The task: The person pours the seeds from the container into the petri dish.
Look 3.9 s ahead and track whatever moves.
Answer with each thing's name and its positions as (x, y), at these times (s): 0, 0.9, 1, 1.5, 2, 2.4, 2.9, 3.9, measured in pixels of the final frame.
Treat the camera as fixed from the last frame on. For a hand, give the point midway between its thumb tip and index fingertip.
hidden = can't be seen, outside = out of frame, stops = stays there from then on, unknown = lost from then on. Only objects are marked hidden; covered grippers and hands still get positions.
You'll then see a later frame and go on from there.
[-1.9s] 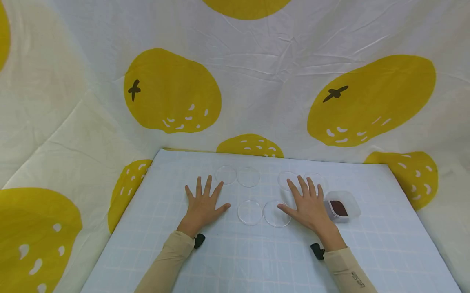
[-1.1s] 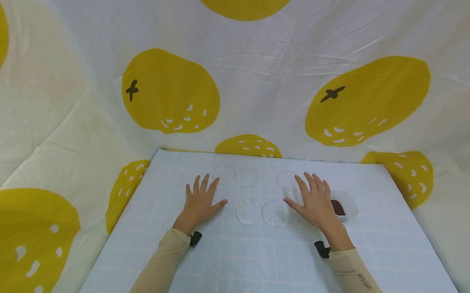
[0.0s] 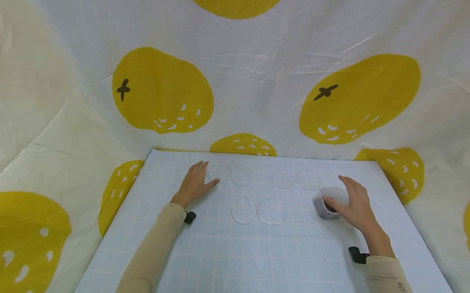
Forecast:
clear plastic seed container: (332, 203) (332, 203) (332, 203) (334, 203) (334, 204) (325, 195) (305, 184) (259, 167)
right hand: (335, 189) (336, 200) (336, 200) (338, 201) (337, 202) (328, 194) (307, 185) (260, 166)

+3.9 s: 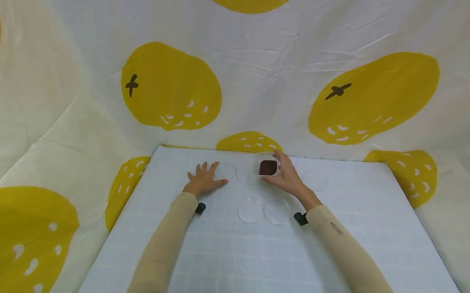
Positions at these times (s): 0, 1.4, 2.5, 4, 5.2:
clear plastic seed container: (267, 166) (241, 161) (236, 161) stops
right hand: (267, 165) (241, 159) (235, 158) stops

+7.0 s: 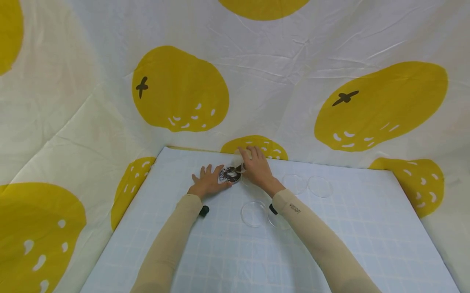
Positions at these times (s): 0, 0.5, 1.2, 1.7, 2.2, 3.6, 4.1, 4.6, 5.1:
clear plastic seed container: (241, 162) (244, 160) (257, 159) (274, 165) (291, 173) (348, 198) (355, 208) stops
right hand: (241, 159) (246, 157) (258, 156) (276, 161) (294, 170) (354, 196) (362, 205) (363, 208) (367, 207)

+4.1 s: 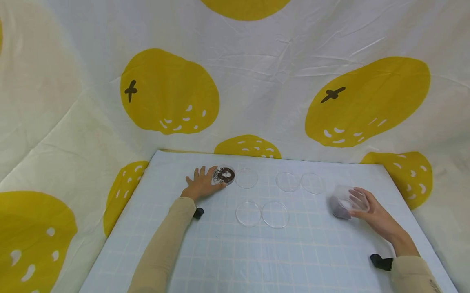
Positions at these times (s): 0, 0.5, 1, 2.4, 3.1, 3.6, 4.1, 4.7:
right hand: (353, 200) (355, 203) (359, 202) (345, 181) (298, 170) (273, 167) (255, 170) (249, 178)

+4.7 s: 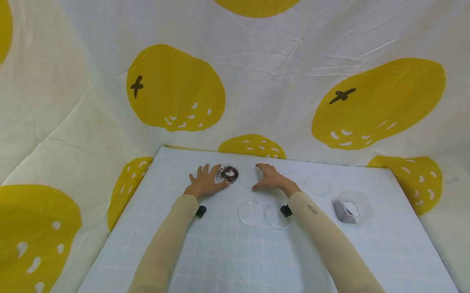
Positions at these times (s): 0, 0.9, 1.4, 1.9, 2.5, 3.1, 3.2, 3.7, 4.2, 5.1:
clear round petri dish lid: (250, 177) (250, 177) (250, 176) (251, 172) (251, 172) (243, 169) (241, 168) (231, 168) (227, 168) (221, 171)
right hand: (254, 178) (253, 178) (252, 175) (250, 172) (251, 172) (242, 168) (240, 167) (231, 166) (225, 168) (220, 171)

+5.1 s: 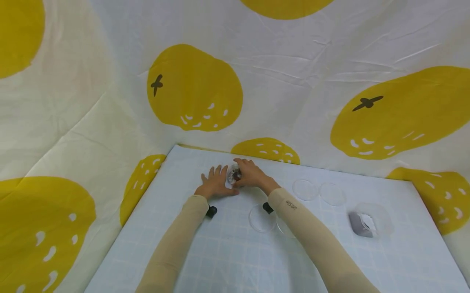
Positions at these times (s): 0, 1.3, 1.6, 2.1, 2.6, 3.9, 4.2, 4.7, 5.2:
left hand: (231, 179) (230, 180) (238, 183) (255, 196) (266, 198) (304, 187) stops
right hand: (233, 173) (248, 172) (257, 179) (277, 194) (299, 198) (375, 213) (378, 218) stops

